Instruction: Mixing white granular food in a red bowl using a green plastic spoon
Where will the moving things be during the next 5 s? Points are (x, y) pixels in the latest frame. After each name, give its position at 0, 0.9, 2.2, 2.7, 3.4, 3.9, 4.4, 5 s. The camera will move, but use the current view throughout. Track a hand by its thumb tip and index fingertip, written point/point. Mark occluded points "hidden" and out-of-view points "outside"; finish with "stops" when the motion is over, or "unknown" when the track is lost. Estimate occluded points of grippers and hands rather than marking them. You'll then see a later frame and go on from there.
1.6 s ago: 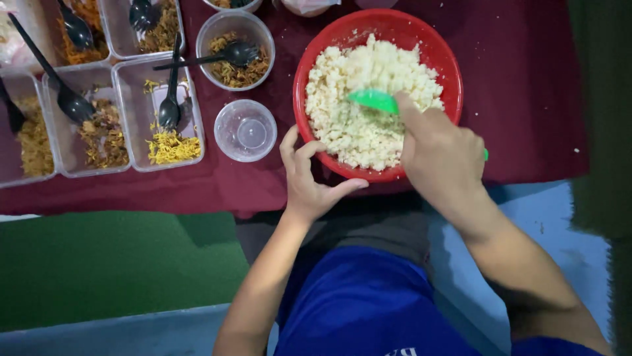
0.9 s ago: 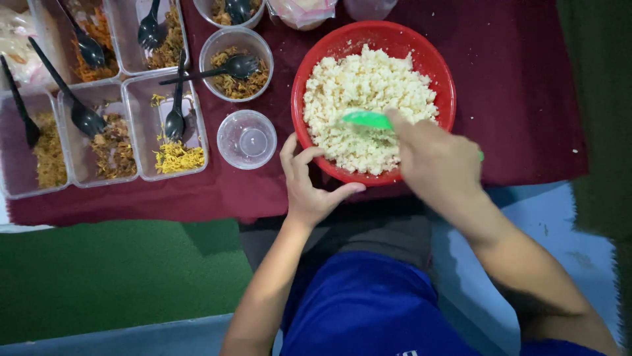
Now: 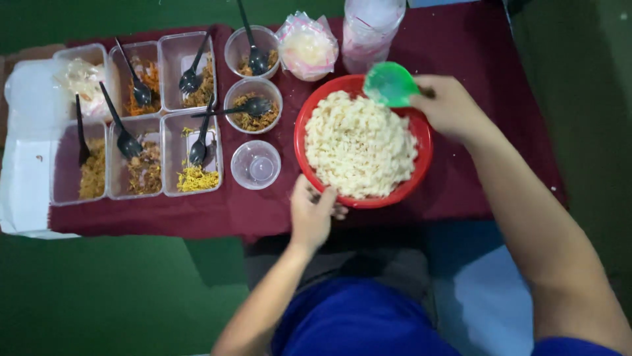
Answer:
green plastic spoon: (403, 90) (386, 119) (364, 109) (373, 117) (395, 137) (396, 151) (371, 133) (375, 122)
red bowl of white granular food: (363, 141) (359, 152) (351, 143) (349, 144) (352, 142) (356, 140) stops
left hand: (333, 188)/(327, 183) (322, 191)/(318, 199) (298, 166)/(300, 177) (297, 166)/(297, 179) (298, 165)/(299, 178) (299, 165)/(301, 175) stops
right hand: (408, 100)/(394, 94) (398, 123)/(392, 110) (389, 119)/(379, 112) (378, 117)/(374, 104) (414, 146)/(396, 126) (416, 154)/(398, 141) (393, 143)/(377, 130) (394, 130)/(384, 122)

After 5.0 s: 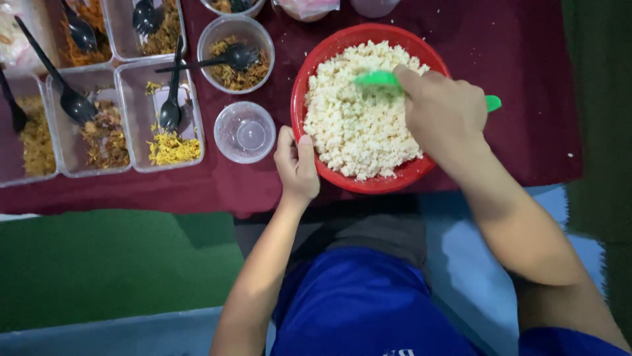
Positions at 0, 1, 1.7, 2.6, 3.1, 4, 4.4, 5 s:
green plastic spoon: (393, 81) (396, 57) (407, 54) (347, 70) (370, 87) (416, 119) (388, 97) (432, 143)
right hand: (415, 93)/(404, 81) (417, 67)/(412, 56) (428, 69)/(423, 65) (375, 74)/(354, 58) (398, 82)/(377, 80) (440, 131)/(421, 107) (408, 108)/(394, 90) (456, 150)/(434, 127)

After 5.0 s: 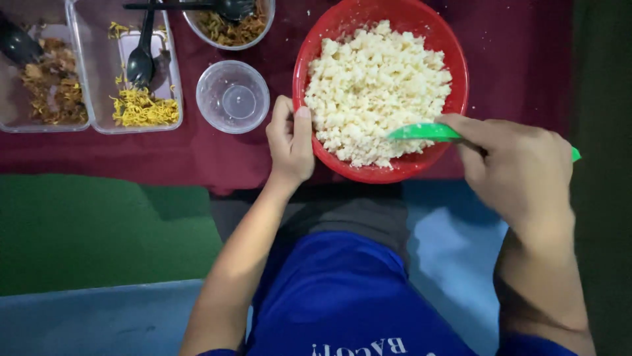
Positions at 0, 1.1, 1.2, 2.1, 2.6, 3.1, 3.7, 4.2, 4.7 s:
green plastic spoon: (444, 132) (410, 123) (417, 118) (405, 110) (429, 86) (393, 128) (379, 128) (377, 124) (383, 139)
right hand: (469, 141)/(449, 114) (424, 133)/(415, 114) (431, 130)/(426, 107) (424, 132)/(414, 109) (443, 108)/(435, 79) (406, 151)/(400, 126) (397, 148)/(384, 127) (396, 142)/(381, 120) (399, 157)/(388, 134)

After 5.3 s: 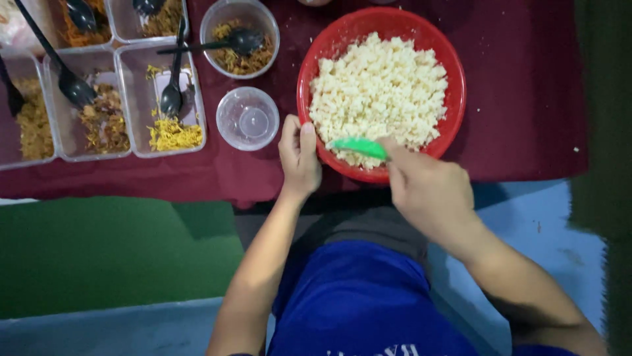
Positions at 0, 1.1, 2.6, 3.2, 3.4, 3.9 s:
green plastic spoon: (376, 150) (440, 84) (551, 37) (490, 69) (530, 76) (470, 72)
red bowl of white granular food: (381, 95) (382, 95) (439, 79) (438, 74) stops
left hand: (303, 125)/(310, 138) (306, 122)/(310, 137) (368, 101)/(360, 114) (377, 119)/(362, 118) (382, 127)/(364, 119) (383, 128)/(365, 117)
right hand: (391, 165)/(385, 152) (450, 106)/(448, 79) (563, 55)/(577, 21) (493, 95)/(496, 54) (537, 91)/(547, 69) (483, 112)/(484, 86)

